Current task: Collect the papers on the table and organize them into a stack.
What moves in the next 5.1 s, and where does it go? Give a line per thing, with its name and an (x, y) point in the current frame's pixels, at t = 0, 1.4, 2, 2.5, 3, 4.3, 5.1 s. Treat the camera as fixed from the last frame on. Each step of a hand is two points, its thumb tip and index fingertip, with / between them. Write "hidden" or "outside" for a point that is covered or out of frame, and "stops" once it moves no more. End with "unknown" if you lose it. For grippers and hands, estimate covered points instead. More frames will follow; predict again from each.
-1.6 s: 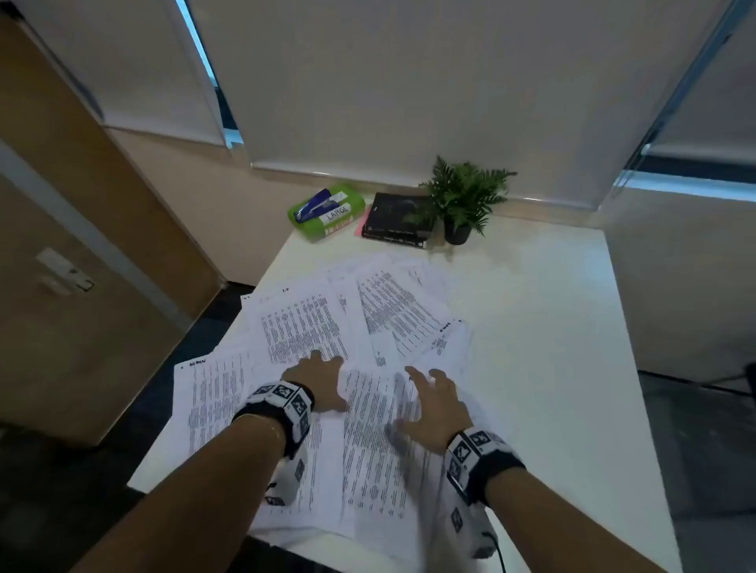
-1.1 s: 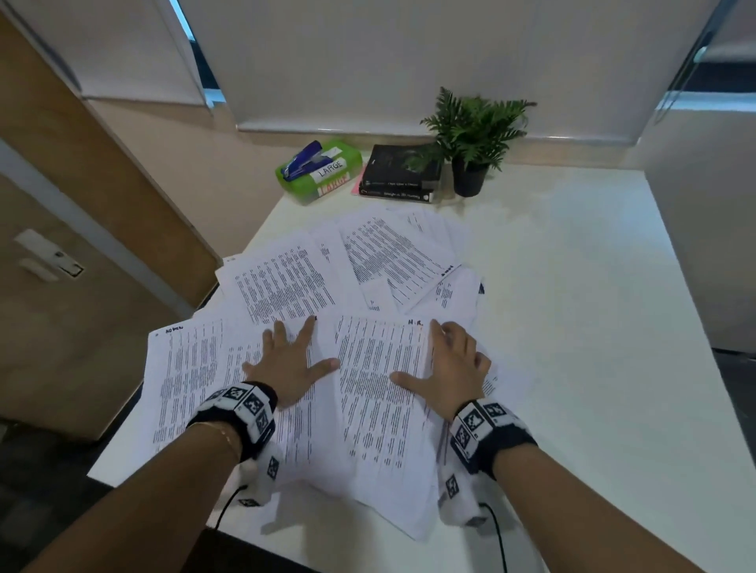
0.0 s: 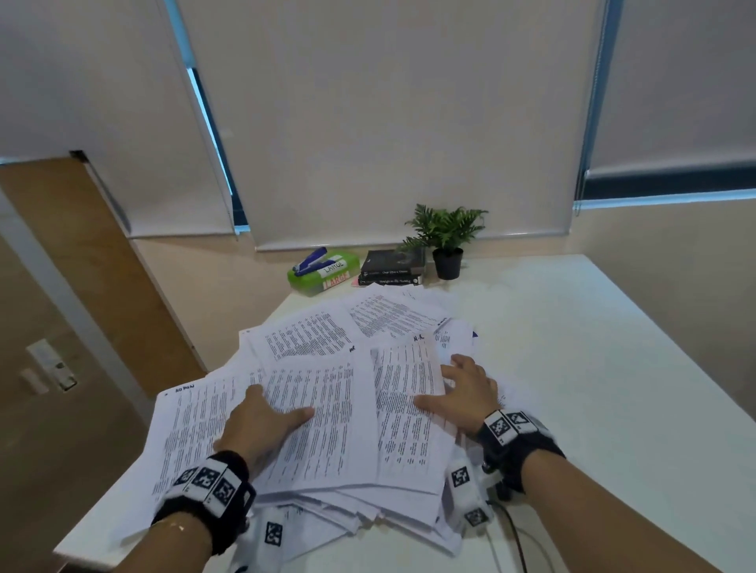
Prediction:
stack of printed papers: (409, 408) (430, 382) (447, 364) (444, 372) (438, 404) (436, 376) (437, 367)
printed paper sheet: hidden hidden (380, 457) (336, 313) (405, 320) hidden hidden
left hand: (321, 406)/(264, 388) (404, 358)/(391, 336) (361, 421)/(330, 391) (299, 312)/(293, 329) (363, 316)/(356, 326) (342, 320)/(344, 329) (300, 394)/(243, 378)
right hand: (413, 398)/(428, 370) (460, 357)/(470, 341) (479, 352)/(490, 337) (481, 359)/(513, 321) (476, 348)/(468, 354) (474, 355)/(466, 351) (469, 365)/(478, 355)

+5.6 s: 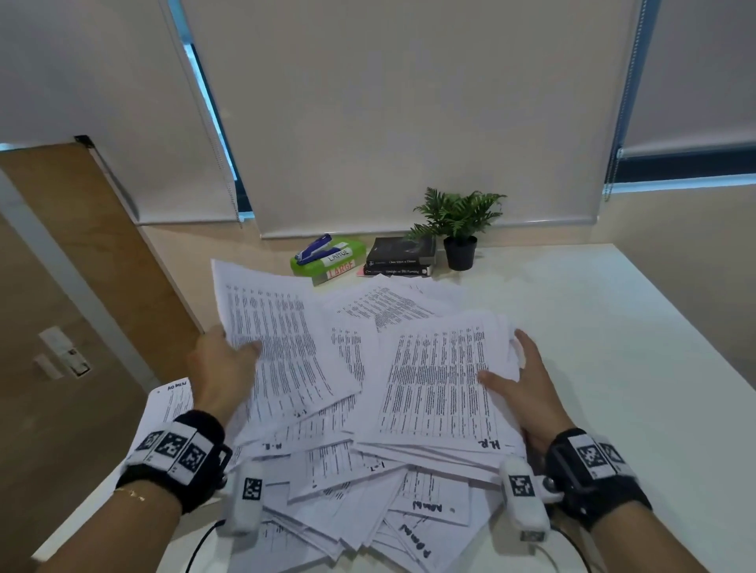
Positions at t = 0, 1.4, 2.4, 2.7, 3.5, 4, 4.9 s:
stack of printed papers: (437, 384) (437, 382) (439, 394) (444, 384) (442, 377) (432, 384) (450, 362)
thin bundle of printed papers: hidden (323, 379) hidden hidden hidden hidden (290, 404)
printed paper sheet: hidden hidden (429, 359) (440, 381) hidden hidden hidden
printed paper sheet: hidden hidden hidden hidden (326, 369) (362, 296) hidden
left hand: (259, 342)/(245, 335) (319, 392)/(275, 394) (392, 356)/(366, 330) (406, 372)/(385, 333) (311, 346)/(284, 330) (334, 298)/(331, 293) (287, 406)/(236, 406)
right hand: (475, 371)/(508, 329) (472, 386)/(489, 341) (501, 334)/(485, 351) (480, 378)/(491, 350) (483, 378)/(484, 343) (484, 342)/(465, 354) (518, 365)/(492, 334)

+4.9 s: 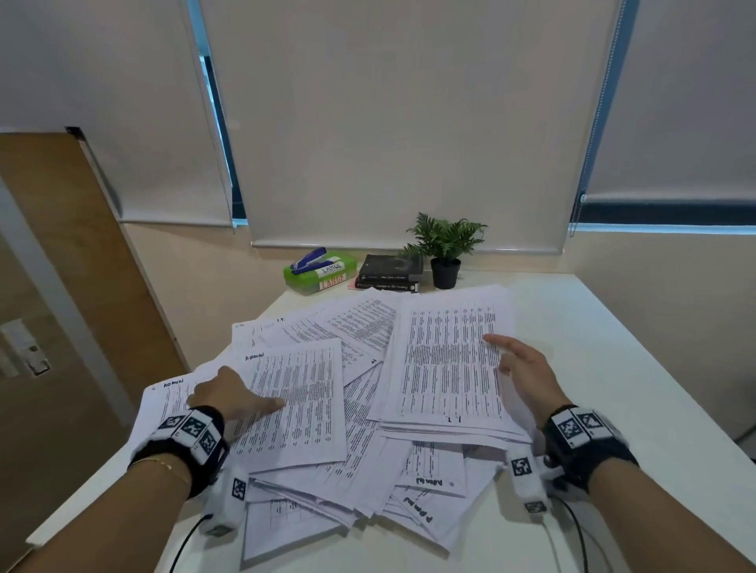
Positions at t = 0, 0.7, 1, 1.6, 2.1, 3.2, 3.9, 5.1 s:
stack of printed papers: (449, 360) (549, 373) (556, 373) (591, 368) stops
thin bundle of printed papers: (289, 402) (333, 332) (416, 341) (478, 370) (470, 380) (468, 379) (464, 382) (517, 356)
printed paper sheet: hidden hidden hidden (360, 322) (429, 274) hidden hidden hidden
left hand: (291, 401)/(235, 402) (303, 302)/(297, 301) (380, 321)/(381, 318) (415, 347)/(395, 326) (390, 285)/(395, 298) (375, 362)/(368, 332) (378, 359)/(366, 363) (344, 366)/(346, 371)
right hand: (504, 366)/(483, 339) (614, 385)/(590, 363) (585, 361)/(590, 344) (515, 377)/(526, 356) (508, 380)/(498, 359) (504, 387)/(512, 347) (499, 386)/(494, 366) (564, 364)/(549, 349)

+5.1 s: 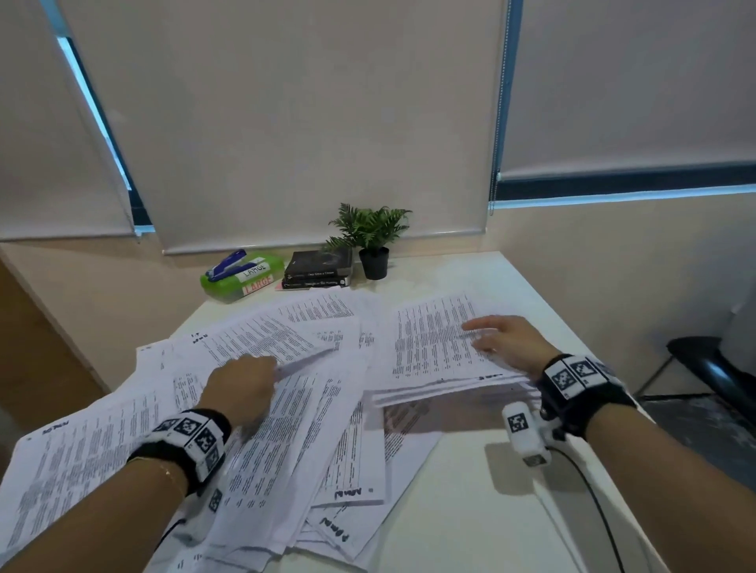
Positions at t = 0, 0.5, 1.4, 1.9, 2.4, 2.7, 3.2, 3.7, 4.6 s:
thin bundle of printed papers: (437, 343) (490, 350) hidden hidden hidden hidden hidden hidden hidden
bundle of printed papers: hidden (342, 311) (406, 393) (404, 393) (403, 400) (393, 392) (403, 383) (395, 381) (385, 386)
printed paper sheet: hidden hidden (254, 438) (236, 394) (310, 329) (390, 386) hidden hidden hidden
printed paper sheet: hidden hidden hidden hidden hidden hidden (271, 424) (254, 388) (384, 380)
left hand: (260, 379)/(263, 385) (311, 325)/(328, 327) (258, 411)/(210, 369) (213, 368)/(201, 366) (273, 323)/(266, 303) (352, 358)/(332, 340) (276, 415)/(234, 403) (218, 354)/(204, 355) (324, 359)/(289, 330)
right hand: (479, 345)/(465, 333) (548, 358)/(527, 342) (444, 394)/(451, 367) (437, 389)/(447, 366) (427, 373)/(425, 359) (426, 368)/(430, 370) (434, 371)/(458, 338) (440, 376)/(437, 351) (432, 384)/(442, 357)

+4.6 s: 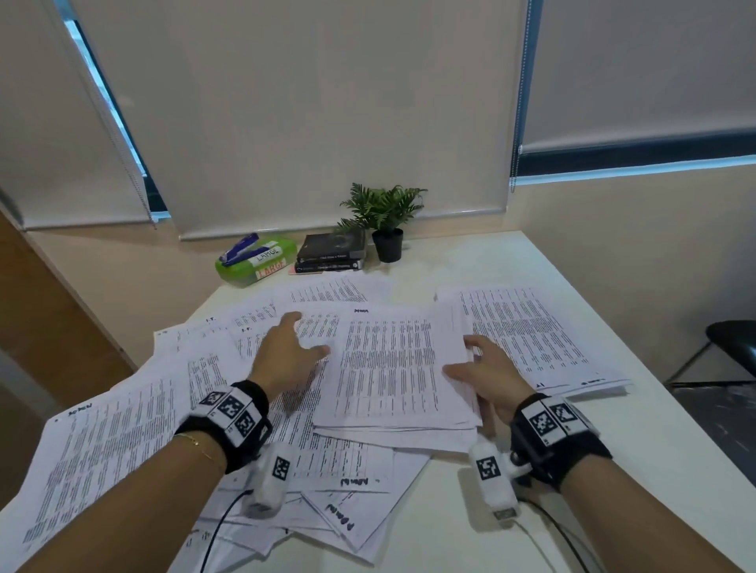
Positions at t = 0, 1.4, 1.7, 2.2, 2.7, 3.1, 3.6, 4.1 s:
bundle of printed papers: (397, 372) (420, 404) (408, 377) (419, 366) (414, 378) (412, 363) stops
printed paper sheet: (337, 458) (391, 369) (409, 374) hidden hidden hidden hidden hidden
few printed paper sheets: hidden (358, 484) (358, 484) (311, 376) (343, 273) (413, 359) hidden hidden
printed paper sheet: hidden hidden hidden hidden hidden (316, 353) (304, 349) (339, 259)
left hand: (333, 345)/(299, 315) (369, 340)/(346, 319) (350, 388)/(316, 338) (291, 352)/(271, 366) (294, 287)/(288, 293) (325, 344)/(296, 333) (258, 335)/(248, 346) (281, 273)/(281, 285)
right hand: (445, 371)/(457, 343) (453, 324)/(439, 346) (451, 364)/(454, 343) (459, 353)/(455, 339) (454, 341)/(449, 338) (450, 369)/(455, 338) (460, 369)/(456, 325) (456, 331)/(445, 343)

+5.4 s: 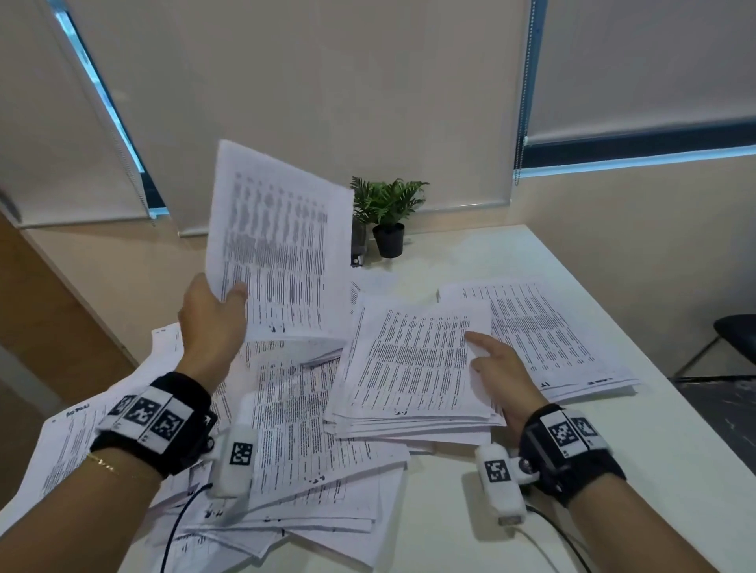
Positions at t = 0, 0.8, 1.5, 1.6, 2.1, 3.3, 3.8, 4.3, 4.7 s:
bundle of printed papers: (416, 369) (415, 363) (497, 348) (503, 352) hidden hidden hidden hidden hidden
bundle of printed papers: hidden (331, 307) (335, 305) (331, 293) (396, 297) (404, 366) (401, 366) (403, 364) (397, 375)
printed paper sheet: (281, 246) (415, 356) hidden hidden hidden hidden hidden hidden hidden
printed paper sheet: hidden hidden hidden hidden hidden (233, 253) (401, 361) hidden hidden
printed paper sheet: hidden hidden hidden hidden hidden (307, 360) (307, 360) (307, 349) (319, 267)
left hand: (237, 280)/(231, 277) (320, 342)/(298, 346) (288, 349)/(294, 349) (286, 344)/(291, 341) (327, 353)/(331, 347) (181, 253)/(184, 277) (353, 334)/(330, 325) (284, 343)/(254, 332) (270, 289)/(264, 284)
right hand: (481, 368)/(466, 334) (466, 367)/(457, 350) (553, 336)/(557, 296) (561, 348)/(559, 309) (455, 303)/(451, 315) (449, 374)/(429, 349) (429, 336)/(435, 341) (434, 363)/(470, 318) (428, 340)/(422, 348)

